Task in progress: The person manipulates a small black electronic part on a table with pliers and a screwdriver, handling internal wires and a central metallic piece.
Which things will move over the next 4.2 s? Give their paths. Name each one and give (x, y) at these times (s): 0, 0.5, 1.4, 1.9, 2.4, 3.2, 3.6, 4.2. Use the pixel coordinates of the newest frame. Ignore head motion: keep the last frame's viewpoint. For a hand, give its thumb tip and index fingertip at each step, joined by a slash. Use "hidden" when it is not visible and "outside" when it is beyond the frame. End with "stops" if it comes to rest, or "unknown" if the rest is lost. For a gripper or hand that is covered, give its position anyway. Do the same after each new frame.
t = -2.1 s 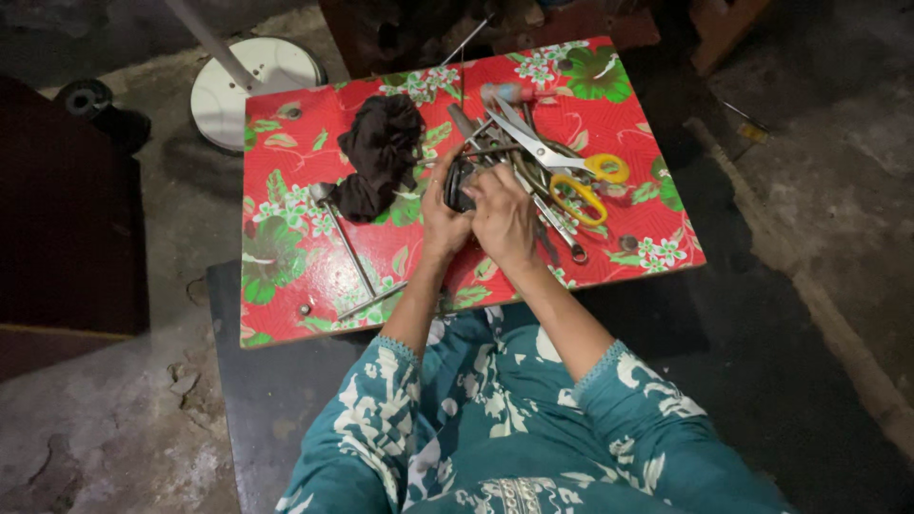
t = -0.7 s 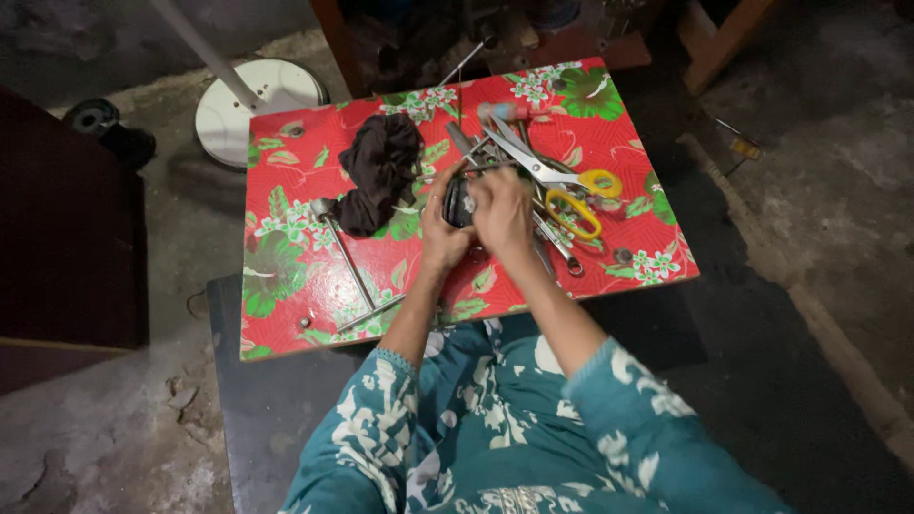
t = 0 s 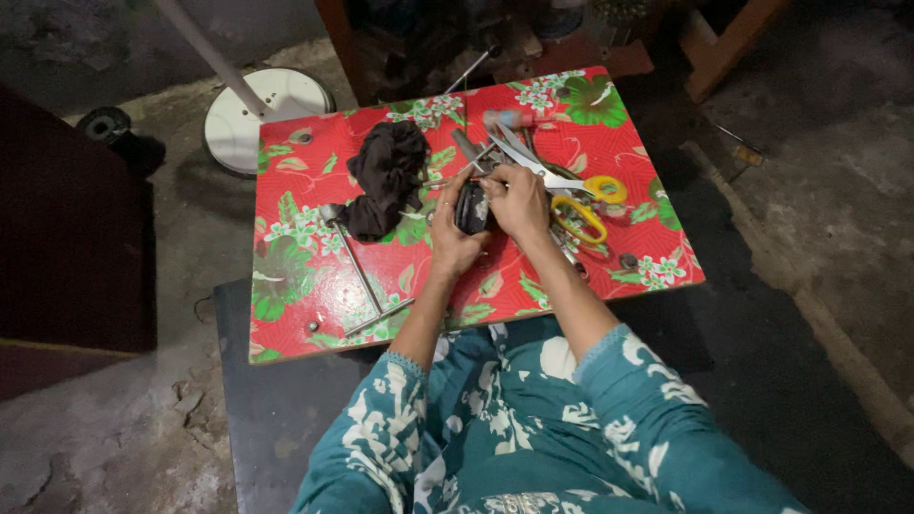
left hand: (487, 229)/(467, 168) (499, 248)/(463, 166) (478, 212)/(450, 171) (483, 232)/(452, 181) (479, 226)/(442, 171) (494, 255)/(472, 171) (493, 251)/(461, 173) (483, 240)/(445, 177)
right hand: (484, 180)/(490, 180) (490, 184)/(492, 181) (461, 195)/(459, 186) (455, 177)/(460, 174) (489, 203)/(487, 201) (485, 196)/(486, 191) (490, 224)/(489, 215) (488, 235)/(482, 231)

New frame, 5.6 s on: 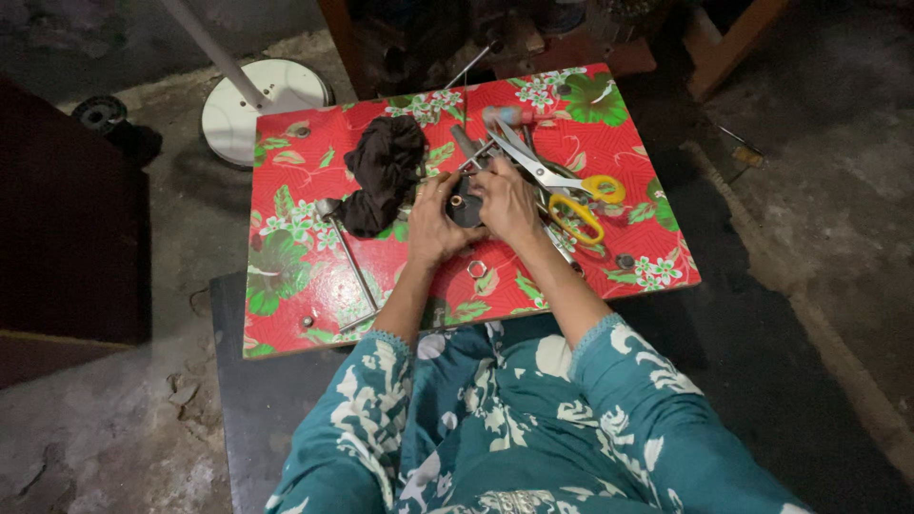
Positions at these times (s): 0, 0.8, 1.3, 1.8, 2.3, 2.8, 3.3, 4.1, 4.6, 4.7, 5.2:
black disc cover with centre hole: (463, 204) (464, 198) (462, 194) (435, 172) (415, 178) (401, 193) (391, 211) stops
left hand: (486, 232)/(456, 175) (483, 229)/(440, 166) (452, 189)/(448, 169) (414, 183)/(439, 182) (394, 186)/(414, 204) (420, 185)/(355, 181) (484, 229)/(429, 182) (481, 238)/(444, 182) stops
right hand: (479, 188)/(475, 180) (499, 211)/(505, 184) (496, 214)/(495, 185) (495, 222)/(486, 197) (500, 210)/(503, 187) (507, 211)/(508, 191) (481, 202)/(480, 192) (481, 198)/(472, 191) (481, 195)/(474, 189) (482, 196)/(475, 191) (483, 205)/(473, 195)

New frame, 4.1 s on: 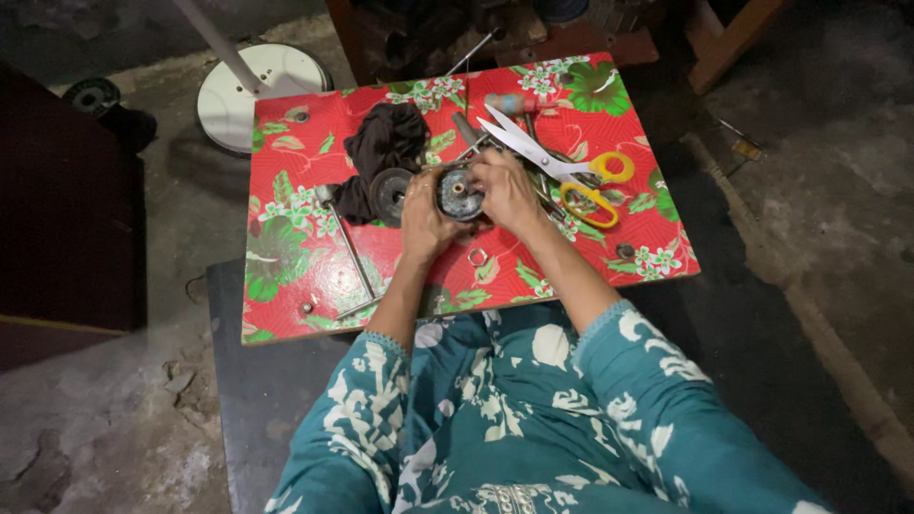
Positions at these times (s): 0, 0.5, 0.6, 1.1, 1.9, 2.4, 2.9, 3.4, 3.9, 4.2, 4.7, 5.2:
left hand: (482, 226)/(444, 168) (480, 224)/(440, 166) (483, 223)/(440, 165) (477, 222)/(440, 169) (476, 221)/(439, 169) (469, 218)/(437, 171) (487, 231)/(434, 199) (494, 223)/(453, 161) (486, 219)/(444, 163) (479, 206)/(447, 159) (473, 202)/(445, 160) (477, 209)/(447, 160)
right hand: (482, 184)/(473, 177) (483, 181)/(475, 175) (483, 183)/(476, 178) (484, 192)/(474, 182) (480, 213)/(477, 209) (478, 224)/(473, 215) (483, 189)/(479, 182) (483, 185)/(482, 179) (480, 182)/(477, 175) (480, 201)/(477, 195) (482, 208)/(479, 205) (483, 205)/(481, 204)

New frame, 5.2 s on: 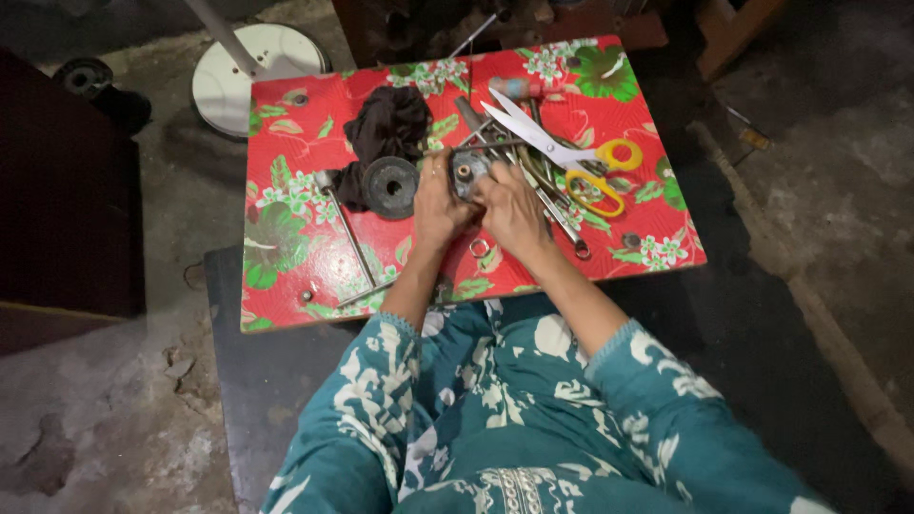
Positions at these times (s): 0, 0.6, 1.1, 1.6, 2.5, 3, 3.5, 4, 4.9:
left hand: (479, 200)/(450, 150) (483, 197)/(436, 148) (495, 217)/(436, 137) (488, 205)/(433, 142) (485, 213)/(432, 142) (482, 211)/(427, 140) (484, 209)/(423, 139) (483, 208)/(424, 137) (483, 212)/(432, 140)
right hand: (486, 196)/(484, 195) (479, 191)/(480, 185) (504, 156)/(511, 146) (484, 191)/(483, 173) (476, 162)/(472, 149) (484, 167)/(482, 162) (498, 181)/(495, 176) (495, 196)/(498, 195) (479, 153)/(475, 147)

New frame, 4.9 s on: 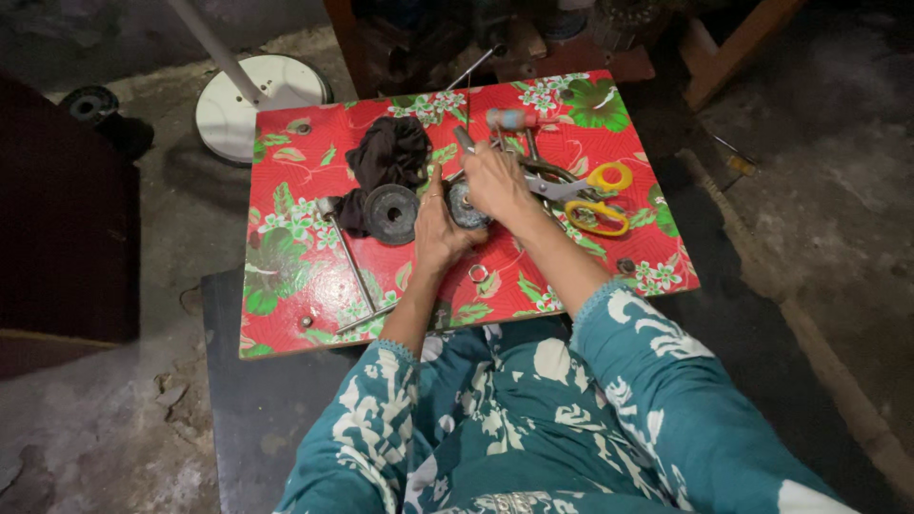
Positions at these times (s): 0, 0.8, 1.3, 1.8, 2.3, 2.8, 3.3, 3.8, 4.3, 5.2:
metal pliers with olive handles: (546, 168) (523, 152) (508, 128) (477, 121) (451, 158) (492, 202) (489, 211) (485, 206) (486, 205) (491, 196)
left hand: (482, 234)/(432, 166) (489, 226)/(433, 159) (490, 226)/(433, 159) (472, 197)/(423, 153) (437, 143)/(461, 150) (482, 220)/(438, 170) (475, 228)/(409, 166) stops
right hand: (478, 178)/(474, 172) (526, 164)/(534, 150) (523, 139)/(529, 124) (507, 126)/(512, 118) (485, 178)/(476, 167) (505, 242)/(507, 205) (507, 249)/(507, 213) (502, 233)/(503, 223) (503, 234)/(508, 234) (511, 236)/(511, 191)

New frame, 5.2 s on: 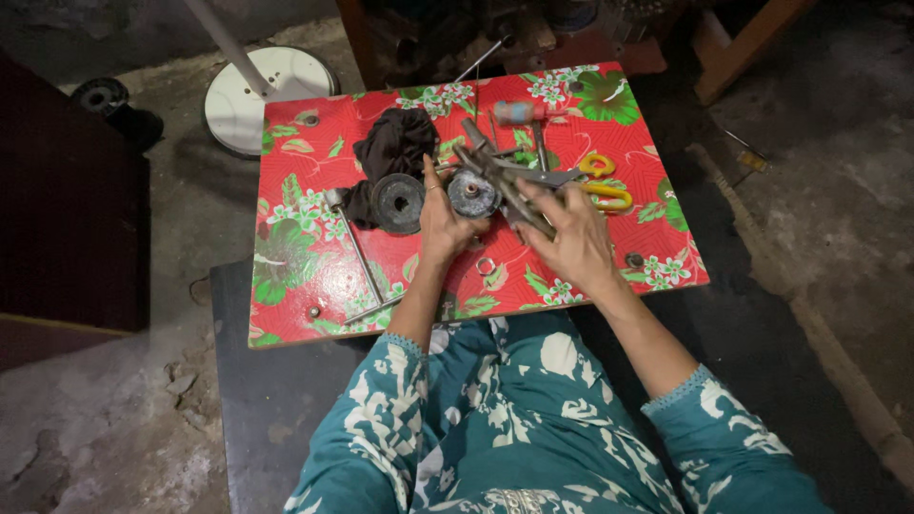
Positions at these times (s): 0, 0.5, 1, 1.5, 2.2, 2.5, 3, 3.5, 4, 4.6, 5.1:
metal pliers with olive handles: (504, 188) (505, 197) (504, 198) (502, 193) (497, 191) (494, 192) (490, 188) (489, 179) (504, 174) (517, 165) (515, 167)
left hand: (484, 221)/(419, 158) (485, 224)/(420, 158) (484, 222)/(421, 157) (484, 221)/(422, 156) (500, 225)/(445, 149) (498, 222)/(439, 150) (496, 226)/(426, 151) (497, 225)/(425, 152) (495, 221)/(437, 146) (429, 175)/(449, 177) (442, 178)/(455, 193)
right hand: (522, 230)/(524, 184) (530, 243)/(532, 189) (529, 245)/(529, 194) (529, 238)/(527, 193) (506, 235)/(508, 177) (508, 226)/(498, 181) (512, 215)/(493, 180) (510, 214)/(495, 171) (517, 204)/(519, 165) (531, 193)/(544, 160) (528, 195)/(537, 163)

